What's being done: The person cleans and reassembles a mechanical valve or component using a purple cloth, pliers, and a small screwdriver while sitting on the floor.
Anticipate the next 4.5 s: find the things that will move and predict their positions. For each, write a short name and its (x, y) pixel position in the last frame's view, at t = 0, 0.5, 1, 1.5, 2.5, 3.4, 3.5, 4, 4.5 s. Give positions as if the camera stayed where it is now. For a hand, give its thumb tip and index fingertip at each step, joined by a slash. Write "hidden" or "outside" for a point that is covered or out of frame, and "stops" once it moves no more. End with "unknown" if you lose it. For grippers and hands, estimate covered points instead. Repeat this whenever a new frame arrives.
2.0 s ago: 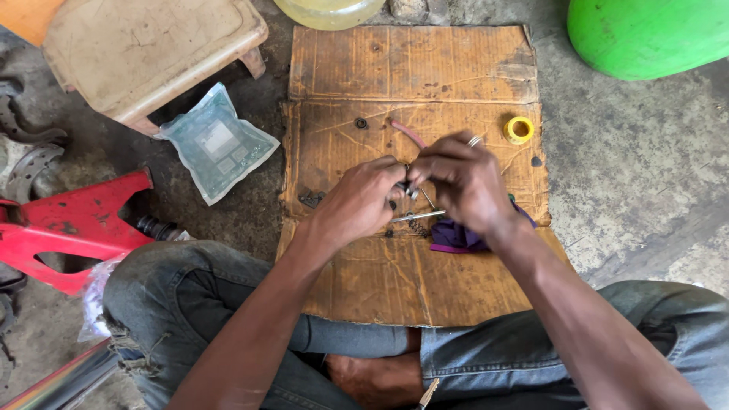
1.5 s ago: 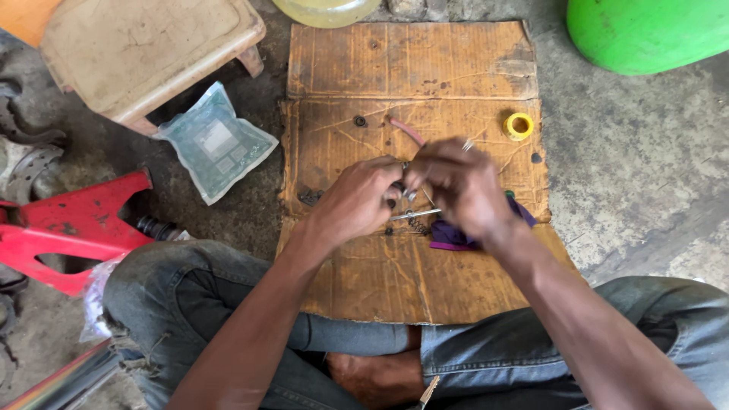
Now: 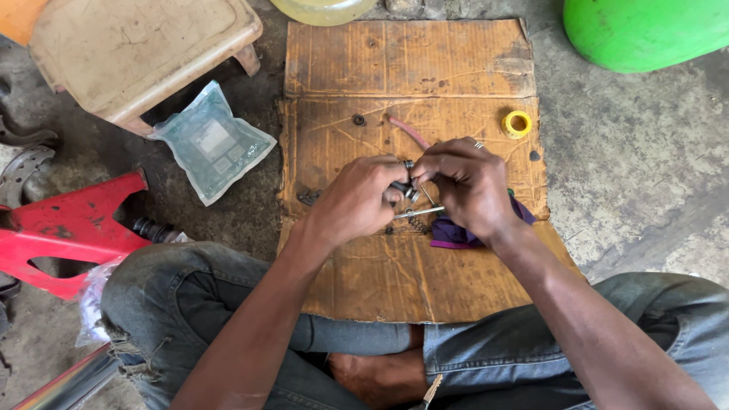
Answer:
metal valve piston: (404, 188) (396, 188) (399, 189) (398, 192) (398, 169) (408, 169) (407, 175) (403, 180) (411, 177)
folded sandpaper strip: (410, 173) hidden hidden hidden (416, 152) (411, 157) (403, 164) stops
left hand: (389, 194)/(397, 194) (386, 192)/(390, 194) (388, 193)/(388, 193) (385, 201)/(395, 201) (406, 178)/(400, 174) (409, 170)/(425, 172) (413, 172)/(428, 173) (413, 178)/(425, 172) (411, 171)/(425, 171)
right hand: (443, 176)/(418, 167) (431, 185)/(404, 185) (431, 179)/(408, 173) (437, 171)/(405, 177) (420, 157)/(418, 154) (431, 157)/(419, 152) (428, 165)/(411, 157) (428, 169)/(406, 168) (435, 168)/(419, 159)

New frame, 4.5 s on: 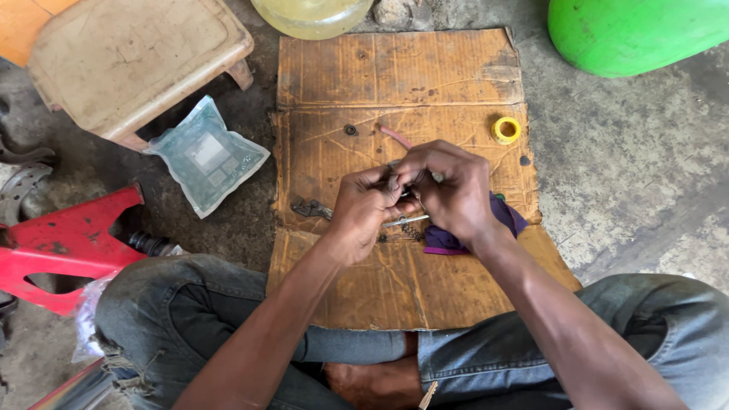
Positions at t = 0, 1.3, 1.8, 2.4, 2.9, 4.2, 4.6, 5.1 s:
folded sandpaper strip: (393, 171) (408, 163) (418, 157) (431, 148) (401, 167) hidden hidden hidden
left hand: (399, 180)/(413, 179) (403, 185)/(413, 181) (405, 188)/(413, 178) (404, 184)/(419, 181) (401, 183)/(416, 195) (408, 193)/(413, 192) (401, 181)/(413, 194) (405, 189)/(411, 192)
right hand: (423, 176)/(406, 169) (426, 158)/(416, 154) (423, 167)/(404, 172) (443, 138)/(438, 137) (431, 159)/(406, 157) (421, 186)/(400, 171) (431, 166)/(414, 168) (427, 173)/(404, 177)

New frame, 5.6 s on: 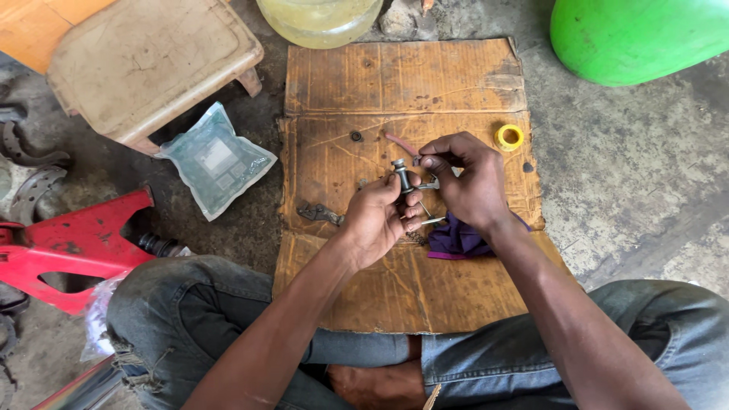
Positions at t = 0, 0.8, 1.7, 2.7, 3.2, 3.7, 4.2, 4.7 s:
folded sandpaper strip: (418, 161) hidden (434, 151) (419, 173) (425, 161) (403, 165) (404, 166) (390, 160)
left hand: (397, 175)/(414, 184) (403, 180)/(415, 197) (397, 176)/(412, 195) (403, 176)/(416, 199) (401, 172)/(419, 193) (397, 173)/(414, 193) (398, 174)/(413, 197) (400, 172)/(406, 199)
right hand: (430, 160)/(426, 151) (424, 174)/(412, 170) (451, 147)/(439, 144) (425, 173)/(419, 167) (435, 162)/(434, 158) (428, 168)/(420, 160) (440, 173)/(420, 163) (420, 173)/(409, 163)

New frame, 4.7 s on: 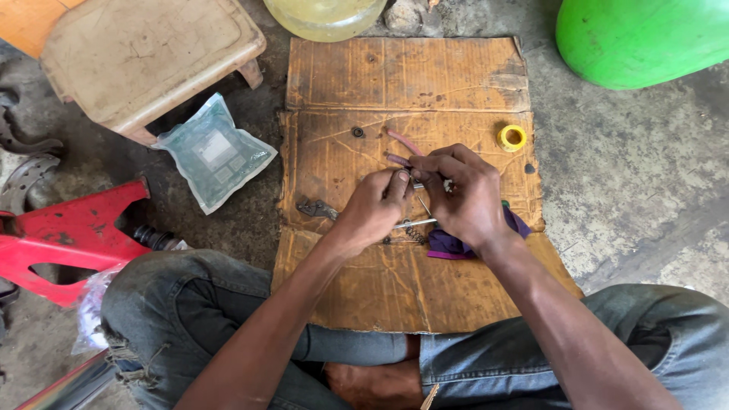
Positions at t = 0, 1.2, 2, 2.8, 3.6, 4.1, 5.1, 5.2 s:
metal valve piston: (410, 180) hidden hidden hidden hidden hidden (382, 174) (382, 174)
folded sandpaper strip: (399, 159) (390, 166) (383, 171) (393, 171) (387, 177) (390, 172) (384, 163) (380, 171)
left hand: (408, 172)/(413, 200) (387, 167)/(383, 187) (373, 158)/(365, 182) (386, 171)/(373, 192) (363, 169)/(365, 183) (382, 181)/(375, 188) (375, 162)/(377, 203) (362, 159)/(368, 197)
right hand: (428, 173)/(418, 163) (408, 185)/(396, 176) (399, 186)/(389, 178) (398, 177)/(389, 172) (400, 190)/(392, 182) (404, 181)/(395, 175) (398, 180)/(390, 166) (395, 193)/(384, 180)

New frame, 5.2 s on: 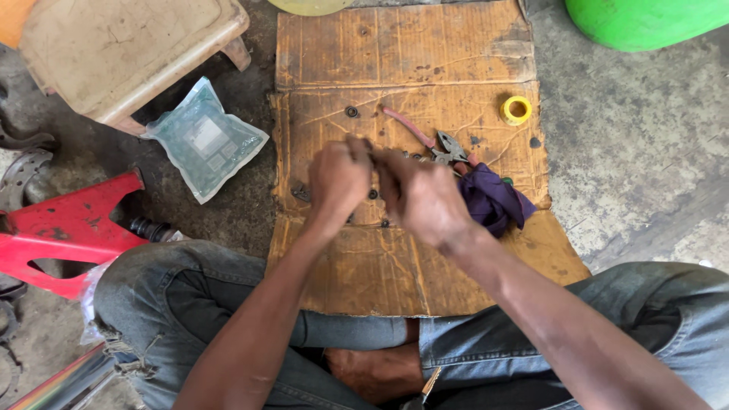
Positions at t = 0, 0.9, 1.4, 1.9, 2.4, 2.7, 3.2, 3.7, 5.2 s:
metal valve piston: (377, 151) (373, 153) (371, 162) (373, 162) (382, 156) (385, 156) (382, 153) (374, 152) (345, 127)
folded sandpaper strip: (371, 148) (371, 134) (369, 144) (369, 142) (374, 138) (375, 136) (376, 134) (367, 130) (404, 154)
left hand: (356, 136)/(364, 176) (365, 139)/(358, 158) (363, 148)/(371, 167) (361, 145)/(369, 168) (373, 144)/(373, 174) (376, 147)/(378, 175) (372, 147)/(380, 167) (364, 146)/(361, 161) (342, 126)/(340, 142)
right hand: (388, 171)/(376, 157) (394, 160)/(380, 137) (391, 168)/(375, 146) (395, 167)/(376, 149) (401, 160)/(383, 141) (397, 155)/(383, 136) (401, 157)/(383, 139) (403, 160)/(378, 132) (421, 169)/(403, 158)

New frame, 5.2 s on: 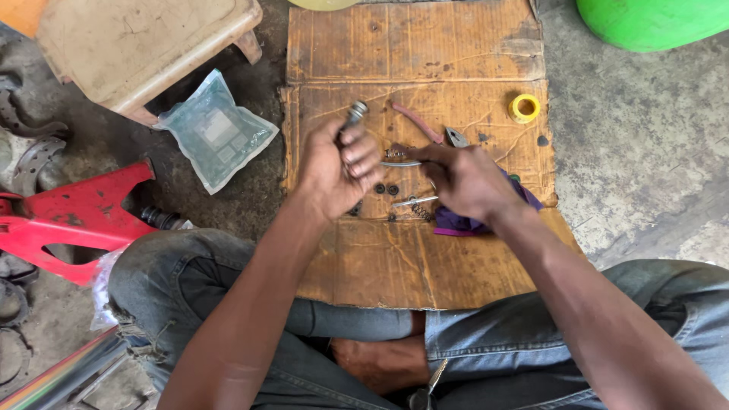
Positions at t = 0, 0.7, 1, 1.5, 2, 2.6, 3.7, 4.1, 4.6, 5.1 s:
metal valve piston: (351, 123) (385, 151) (385, 152) (388, 158) (376, 147) (373, 147) (393, 159) (392, 155) stops
folded sandpaper strip: (408, 151) (410, 134) (391, 140) (392, 135) (401, 130) (394, 134) stops
left hand: (347, 123)/(345, 138) (379, 144)/(386, 174) (381, 151)/(389, 167) (394, 154)/(394, 174) (373, 143)/(374, 163) (376, 141)/(370, 165) (388, 158)/(390, 167) (393, 154)/(391, 168) (390, 154)/(388, 164) (396, 152)/(392, 159)
right hand: (425, 166)/(407, 155) (425, 153)/(417, 132) (415, 164)/(400, 145) (410, 146)/(399, 136) (418, 142)/(407, 131) (415, 147)/(403, 142) (411, 146)/(403, 135) (409, 146)/(400, 140) (407, 145)/(400, 135) (409, 140)/(401, 132)

